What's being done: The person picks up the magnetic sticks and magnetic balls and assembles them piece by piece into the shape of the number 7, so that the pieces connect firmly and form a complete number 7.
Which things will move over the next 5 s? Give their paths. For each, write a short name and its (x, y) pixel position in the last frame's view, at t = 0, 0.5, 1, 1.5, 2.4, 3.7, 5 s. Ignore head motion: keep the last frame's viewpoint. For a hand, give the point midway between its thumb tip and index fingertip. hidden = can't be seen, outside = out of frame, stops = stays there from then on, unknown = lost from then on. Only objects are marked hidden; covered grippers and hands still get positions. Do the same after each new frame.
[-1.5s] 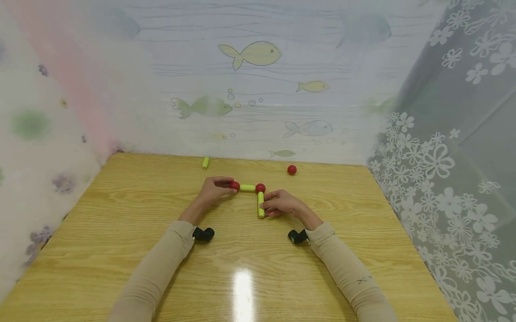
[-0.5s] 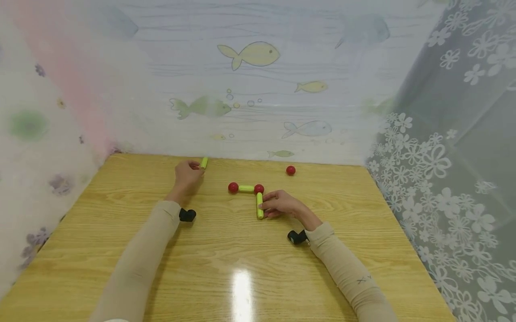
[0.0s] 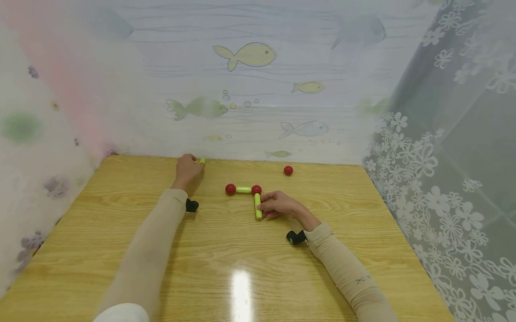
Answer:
short yellow-green magnetic stick: (202, 162) (202, 163) (204, 163) (217, 189) (235, 217) (260, 228) (262, 229)
left hand: (197, 162) (198, 165) (201, 166) (213, 190) (233, 220) (257, 230) (261, 228)

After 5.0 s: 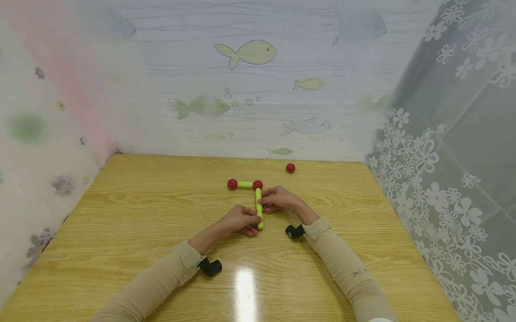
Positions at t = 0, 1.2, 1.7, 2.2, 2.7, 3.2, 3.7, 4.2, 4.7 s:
red magnetic ball: (290, 168) (290, 168) (290, 168) (290, 168) (291, 161) (293, 166) (292, 168) (291, 174) (290, 181)
right hand: (257, 200) (275, 189) (288, 179) (290, 171) (288, 160) (288, 166) (288, 168) (287, 173) (286, 180)

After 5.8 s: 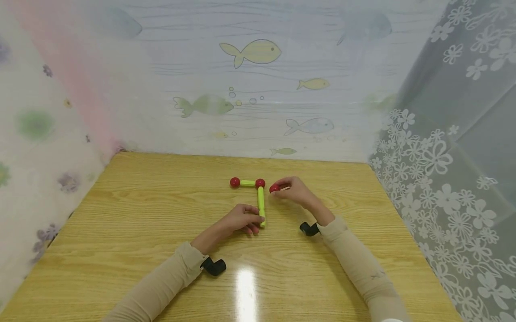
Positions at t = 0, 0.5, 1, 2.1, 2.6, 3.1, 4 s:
red magnetic ball: (274, 190) (271, 214) (269, 231) (265, 233) stops
right hand: (270, 191) (268, 215) (266, 233) stops

